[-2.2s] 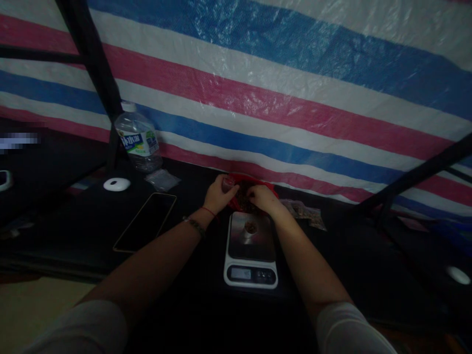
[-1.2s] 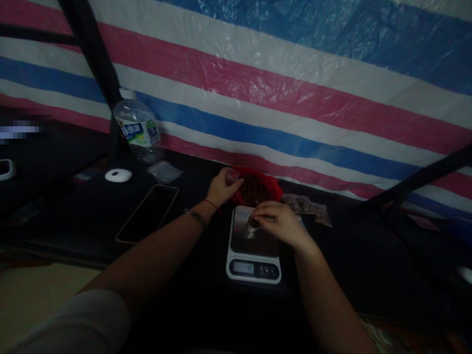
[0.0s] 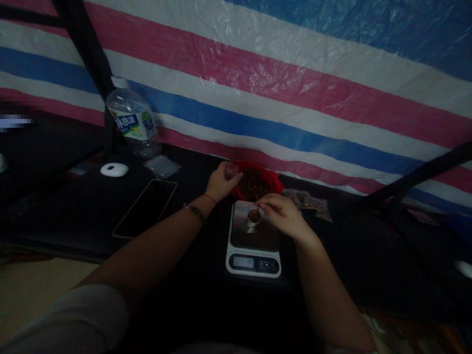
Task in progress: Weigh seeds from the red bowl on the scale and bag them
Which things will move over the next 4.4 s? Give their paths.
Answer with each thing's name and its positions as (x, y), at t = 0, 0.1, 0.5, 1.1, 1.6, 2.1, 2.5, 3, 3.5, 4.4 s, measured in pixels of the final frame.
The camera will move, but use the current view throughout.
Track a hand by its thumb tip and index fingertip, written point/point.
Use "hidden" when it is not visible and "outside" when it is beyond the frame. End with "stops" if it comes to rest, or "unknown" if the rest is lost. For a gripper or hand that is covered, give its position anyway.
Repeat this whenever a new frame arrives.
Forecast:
small clear plastic cup: (253, 218) (253, 218) (253, 218) (253, 218) (256, 215) (270, 191) (266, 194) (264, 193) (267, 193) (263, 189)
small clear zip bag: (232, 172) (232, 172) (231, 172) (233, 173) (236, 175) (251, 193) (252, 195) (252, 195) (247, 189) (245, 190)
left hand: (241, 174)/(234, 167) (241, 174)/(234, 166) (241, 175)/(234, 167) (242, 178)/(237, 168) (246, 181)/(241, 172) (257, 203)/(257, 190) (259, 205)/(256, 192) (259, 206)/(258, 191) (254, 198)/(253, 186) (255, 200)/(253, 187)
right hand: (262, 205)/(255, 208) (262, 205)/(255, 207) (266, 202)/(257, 203) (274, 198)/(262, 195) (255, 226)/(253, 212) (265, 199)/(268, 184) (262, 203)/(266, 191) (264, 199)/(263, 182) (264, 201)/(262, 183) (264, 200)/(264, 177)

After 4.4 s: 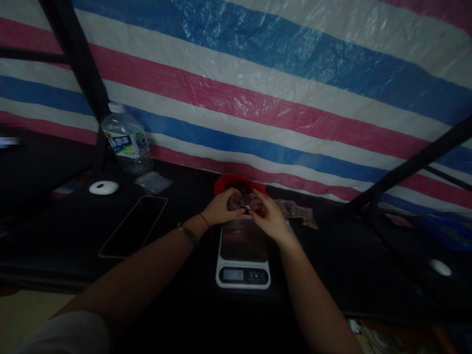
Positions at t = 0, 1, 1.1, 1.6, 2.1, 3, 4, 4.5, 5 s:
small clear plastic cup: (250, 202) (247, 226) (245, 231) stops
small clear zip bag: (235, 203) (215, 184) (216, 184) (218, 187) (232, 196) (246, 196) (249, 203) (246, 205) (246, 208)
left hand: (244, 212)/(242, 199) (227, 186)/(221, 179) (227, 186)/(221, 179) (232, 190)/(226, 182) (241, 204)/(237, 189) (244, 205)/(244, 194) (241, 199)/(240, 199) (240, 198)/(238, 199) (242, 202)/(242, 203)
right hand: (252, 212)/(251, 190) (244, 237)/(239, 222) (243, 243)/(238, 226) (243, 225)/(240, 222) (255, 197)/(249, 193) (256, 198)/(255, 187) (258, 198)/(256, 200) (254, 201)/(253, 203) (253, 203)/(251, 205)

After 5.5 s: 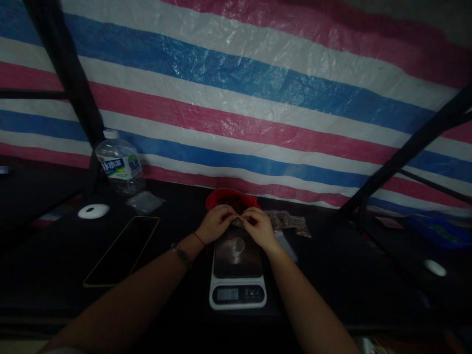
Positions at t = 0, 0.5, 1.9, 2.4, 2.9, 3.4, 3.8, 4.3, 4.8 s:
small clear zip bag: (237, 221) (238, 222) (259, 206) (309, 243) (316, 250) stops
small clear zip bag: hidden hidden hidden (281, 247) (273, 245) (272, 237) (239, 204) (214, 199) (196, 214)
left hand: (235, 217)/(236, 218) (237, 218)/(237, 220) (232, 212)/(233, 203) (230, 212)/(234, 207) (227, 212)/(232, 207) (228, 213)/(232, 209) (227, 206)/(230, 201) (204, 192)/(206, 193) (192, 198)/(189, 190)
right hand: (243, 218)/(241, 220) (242, 219)/(239, 220) (257, 209)/(257, 203) (315, 244)/(315, 240) (274, 249)/(277, 238) (279, 240)/(277, 225) (244, 204)/(248, 198) (240, 200)/(238, 199) (247, 208)/(245, 207)

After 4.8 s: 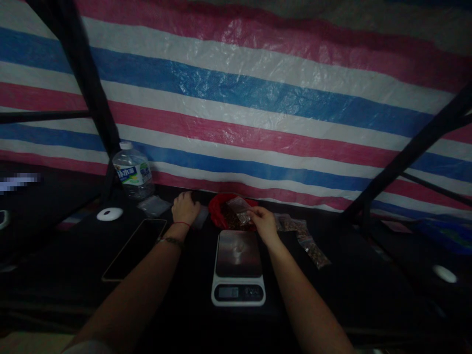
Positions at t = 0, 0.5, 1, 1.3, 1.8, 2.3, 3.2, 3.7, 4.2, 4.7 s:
small clear zip bag: (241, 209) (237, 215) (237, 212) (235, 210) (231, 214) (234, 216) (234, 216) (239, 214) (234, 224) (227, 213)
left hand: (196, 201)/(194, 194) (229, 212)/(230, 213) (235, 215)/(235, 215) (235, 217)/(237, 218) (237, 219)/(236, 223) (238, 221)/(239, 226) (237, 221)/(233, 229) (231, 223)/(240, 209) (239, 233)/(242, 212) (231, 221)/(231, 203)
right hand: (248, 211)/(246, 210) (247, 214)/(245, 209) (244, 220)/(234, 212) (238, 221)/(234, 214) (235, 224)/(232, 216) (241, 221)/(237, 221) (243, 220)/(234, 216) (243, 219)/(241, 207) (239, 223)/(232, 222) (249, 213)/(243, 211)

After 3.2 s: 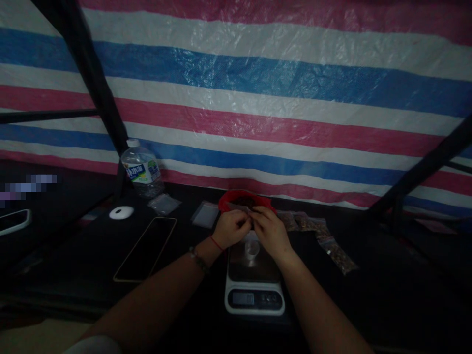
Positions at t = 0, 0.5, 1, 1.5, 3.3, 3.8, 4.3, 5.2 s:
small clear plastic cup: (251, 249) (251, 249) (251, 249) (251, 249) (258, 211) hidden hidden (250, 212)
small clear zip bag: (246, 214) (251, 212) (247, 223) (238, 211) (231, 210) (220, 200) (229, 208) (234, 210)
left hand: (250, 220)/(245, 229) (243, 222)/(253, 207) (252, 233)/(255, 210) (242, 220)/(242, 200) (233, 213)/(235, 206) (224, 200)/(223, 195) (233, 211)/(235, 198) (239, 212)/(241, 202)
right hand: (256, 219)/(246, 214) (256, 218)/(253, 205) (251, 222)/(244, 221) (262, 211)/(255, 209) (259, 217)/(254, 215) (269, 207)/(267, 212) (261, 210)/(256, 214) (252, 214)/(245, 212)

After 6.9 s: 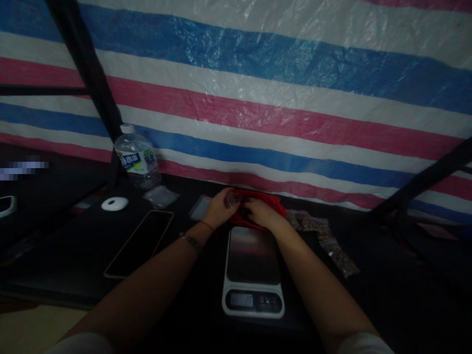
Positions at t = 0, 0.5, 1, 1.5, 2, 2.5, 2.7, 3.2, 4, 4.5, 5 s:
small clear plastic cup: (247, 209) (250, 211) (254, 207) (246, 203) (249, 200) (244, 211) (247, 211) (251, 206) (247, 204) (252, 204) (251, 202)
small clear zip bag: (231, 200) (234, 201) (237, 203) (237, 207) (238, 206) (228, 197) (227, 195) (225, 196) (238, 209) stops
left hand: (238, 204)/(235, 190) (239, 206)/(238, 192) (241, 210)/(241, 194) (244, 215)/(245, 197) (244, 213)/(245, 199) (235, 200)/(231, 189) (232, 198)/(226, 186) (231, 200)/(227, 185) (246, 215)/(245, 201) stops
right hand: (247, 215)/(239, 211) (255, 219)/(247, 212) (255, 210)/(249, 210) (246, 206)/(241, 206) (250, 197)/(244, 197) (244, 218)/(236, 211) (247, 216)/(240, 213) (251, 207)/(245, 206) (247, 206)/(241, 204) (254, 203)/(246, 202) (250, 203)/(243, 203)

